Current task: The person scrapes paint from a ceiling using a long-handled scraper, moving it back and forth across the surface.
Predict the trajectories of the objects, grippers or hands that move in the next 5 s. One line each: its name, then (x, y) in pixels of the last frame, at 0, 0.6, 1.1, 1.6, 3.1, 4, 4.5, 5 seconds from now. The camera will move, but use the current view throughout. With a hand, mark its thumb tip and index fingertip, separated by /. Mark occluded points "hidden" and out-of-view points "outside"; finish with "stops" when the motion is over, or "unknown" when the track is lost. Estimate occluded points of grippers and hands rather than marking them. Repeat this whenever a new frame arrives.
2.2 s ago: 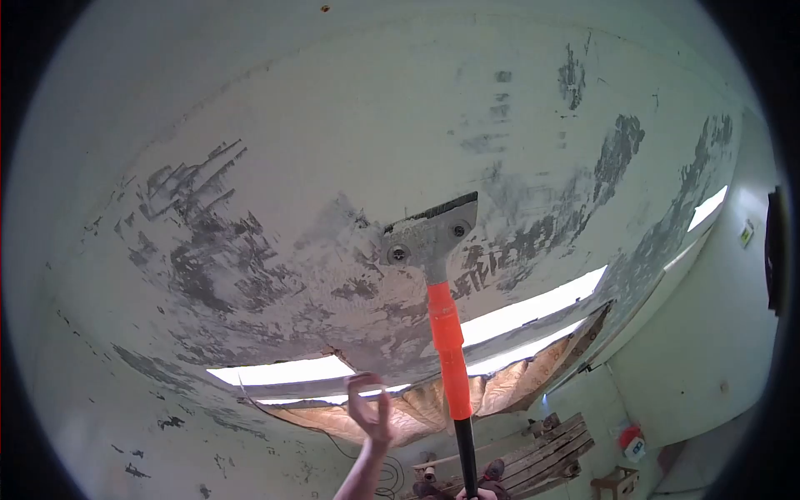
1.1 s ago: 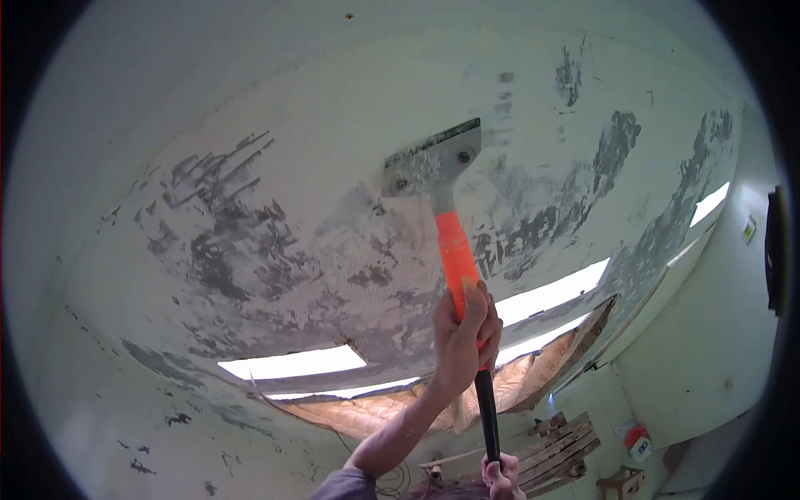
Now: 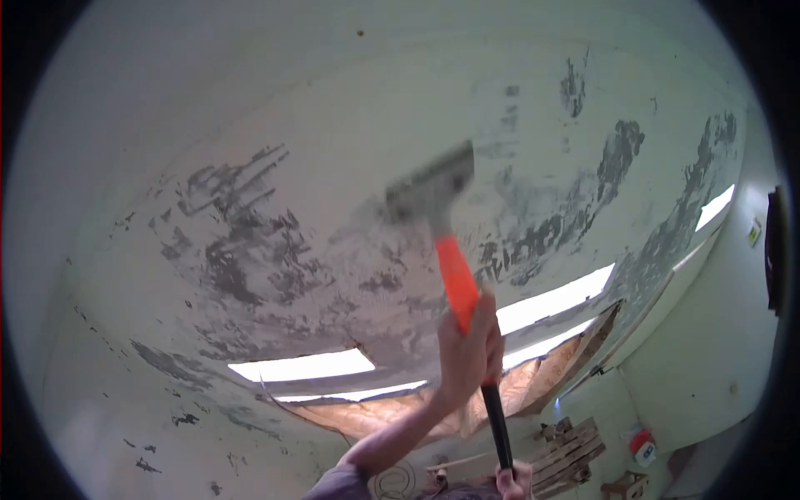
long-handled orange and black scraper: (462, 297) (473, 303) (477, 295) (496, 300) (501, 289) (527, 323) (526, 312) (524, 328)
left hand: (483, 301)/(487, 327) (495, 295)/(495, 327) (508, 285)/(504, 333) (524, 290)/(517, 333) (538, 279)/(529, 326) (564, 326)/(555, 320) (556, 296)/(540, 290) (552, 310)/(538, 308)
right hand: (508, 466)/(506, 479) (514, 477)/(513, 493) (515, 474)/(509, 491) (522, 481)/(517, 493) (532, 469)/(525, 478) (561, 499)/outside (587, 465)/(574, 465) (576, 460)/(566, 457)

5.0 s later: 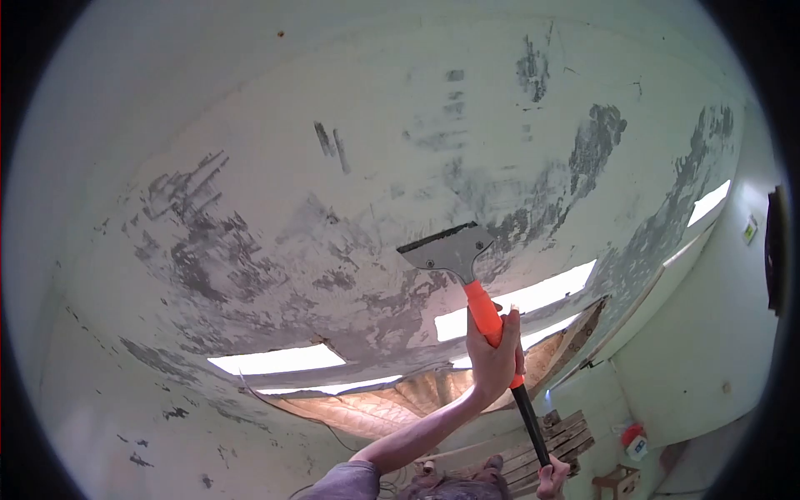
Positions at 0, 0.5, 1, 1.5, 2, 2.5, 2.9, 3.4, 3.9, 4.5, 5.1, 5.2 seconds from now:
long-handled orange and black scraper: (491, 327) (494, 334) (499, 327) (477, 257) (497, 315) (512, 327) (501, 304) (495, 313) (492, 325) (460, 305) (433, 282) (449, 318)
left hand: (515, 312)/(501, 309) (518, 318)/(504, 316) (520, 313)/(506, 310) (506, 241)/(485, 237) (524, 300)/(507, 299) (533, 314)/(520, 314) (521, 289)/(506, 287) (515, 302)/(501, 299) (517, 312)/(501, 310) (484, 292)/(467, 289) (465, 278)/(446, 273) (479, 303)/(459, 299)
right hand: (549, 464)/(541, 460) (550, 463)/(546, 447) (554, 446)/(548, 441) (527, 418)/(520, 428) (555, 459)/(548, 459) (549, 470)/(543, 465) (548, 451)/(543, 446) (546, 459)/(541, 457) (542, 473)/(534, 481) (532, 463)/(529, 470) (517, 456)/(510, 459) (520, 475)/(518, 482)

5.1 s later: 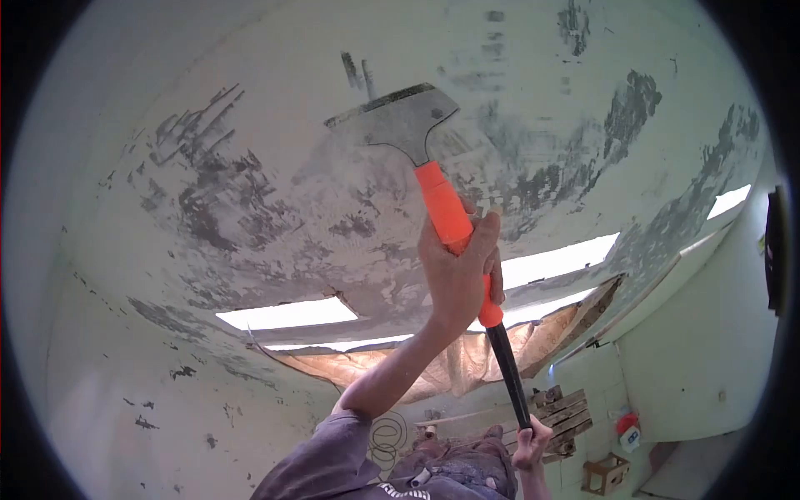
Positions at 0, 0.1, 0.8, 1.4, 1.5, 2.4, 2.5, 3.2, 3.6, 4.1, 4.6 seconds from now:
long-handled orange and black scraper: (458, 235) (471, 275) (439, 231) (442, 263) (428, 224) (408, 221) (410, 225) (394, 254) (380, 228) (355, 191) (329, 193)
left hand: (497, 228)/(476, 223) (510, 257)/(488, 252) (475, 219)/(453, 210) (444, 253)/(427, 248) (429, 222)/(414, 216) (375, 250)/(370, 239) (380, 257)/(374, 248) (371, 255)/(354, 250) (354, 249)/(347, 241) (341, 228)/(329, 217) (299, 206)/(291, 198)
right hand: (526, 430)/(517, 431) (527, 450)/(523, 457) (513, 440)/(509, 446) (502, 462)/(499, 465) (500, 447)/(497, 453) (484, 449)/(482, 457) (483, 452)/(482, 460) (472, 454)/(473, 457) (469, 457)/(465, 466) (458, 454)/(451, 464) (445, 461)/(441, 467)

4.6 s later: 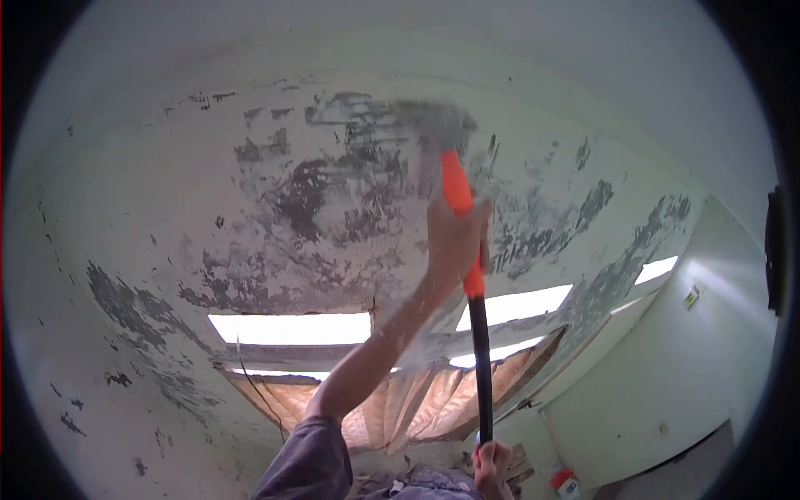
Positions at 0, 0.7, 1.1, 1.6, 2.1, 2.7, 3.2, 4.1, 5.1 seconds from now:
long-handled orange and black scraper: (462, 210) (460, 217) (460, 206) (473, 203) (494, 218) (500, 197) (493, 190) (509, 233) (519, 220)
left hand: (489, 206)/(474, 201) (490, 207)/(475, 199) (492, 211)/(474, 200) (499, 210)/(487, 203) (521, 217)/(510, 215) (525, 210)/(514, 206) (521, 196)/(504, 187) (538, 224)/(526, 218) (548, 216)/(537, 209)
right hand: (489, 441)/(475, 458) (490, 452)/(471, 468) (483, 447)/(466, 466) (492, 439)/(477, 457) (501, 435)/(485, 452) (523, 427)/(508, 446) (513, 426)/(499, 447) (527, 439)/(508, 453) (534, 432)/(519, 447)

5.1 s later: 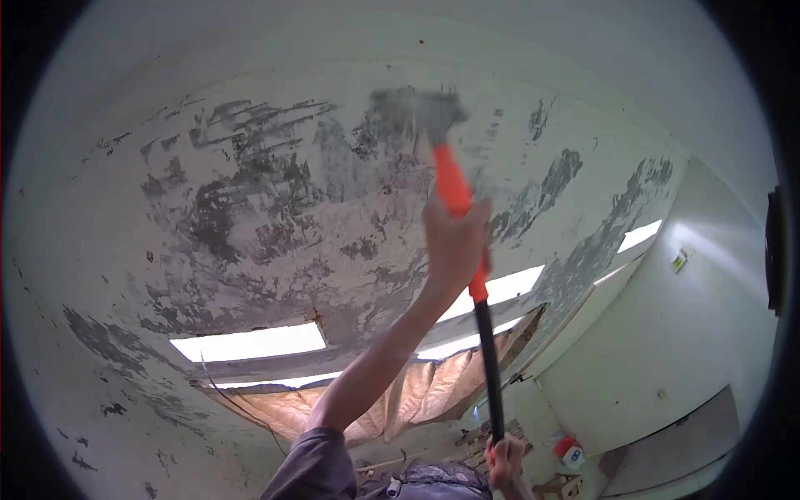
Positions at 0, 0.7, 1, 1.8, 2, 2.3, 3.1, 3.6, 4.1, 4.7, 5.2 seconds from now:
long-handled orange and black scraper: (459, 210) (460, 257) (462, 276) (498, 240) (492, 244) (495, 253) (477, 212) (464, 248) (479, 237) (496, 238) (514, 216)
left hand: (487, 206)/(473, 198) (485, 248)/(472, 244) (486, 256)/(474, 256) (519, 235)/(505, 233) (515, 232)/(502, 226) (519, 239)/(506, 237) (517, 208)/(501, 225) (517, 229)/(501, 236) (530, 237)/(512, 238) (542, 232)/(525, 231) (558, 213)/(546, 213)
right hand: (501, 440)/(489, 452) (498, 447)/(484, 458) (492, 448)/(482, 460) (521, 428)/(509, 443) (510, 432)/(499, 444) (516, 432)/(504, 449) (516, 415)/(506, 431) (515, 427)/(508, 434) (530, 420)/(525, 434) (540, 417)/(533, 433) (514, 418)/(501, 438)

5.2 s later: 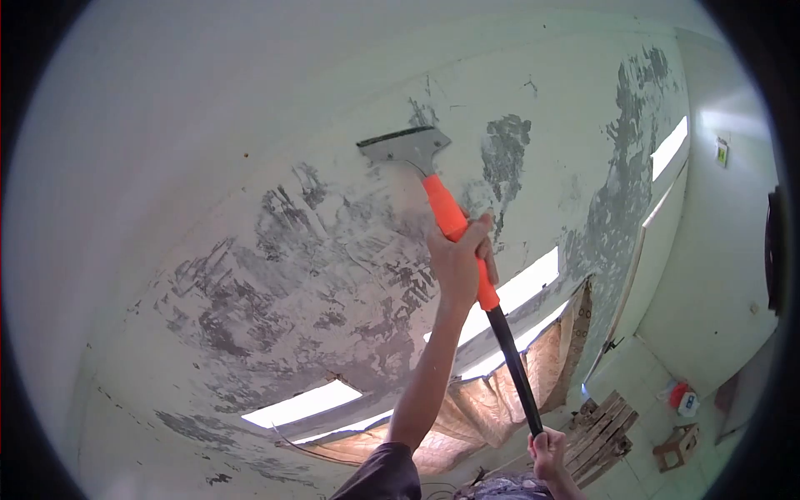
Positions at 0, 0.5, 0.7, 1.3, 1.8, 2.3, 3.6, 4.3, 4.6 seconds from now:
long-handled orange and black scraper: (458, 232) (470, 294) (470, 274) (472, 285) (465, 288) (459, 290) (434, 299) (437, 289) (459, 274)
left hand: (485, 218)/(469, 225) (497, 269)/(483, 279) (493, 254)/(480, 270) (500, 256)/(484, 263) (493, 266)/(474, 266) (483, 267)/(465, 269) (514, 381)/(512, 379) (489, 419)/(492, 424) outside
right hand: (542, 434)/(537, 454) (547, 447)/(543, 461) (542, 443)/(538, 457) (555, 438)/(549, 455) (554, 453)/(551, 468) (552, 454)/(548, 468) (529, 450)/(526, 460) (535, 444)/(526, 457) (546, 440)/(535, 454)

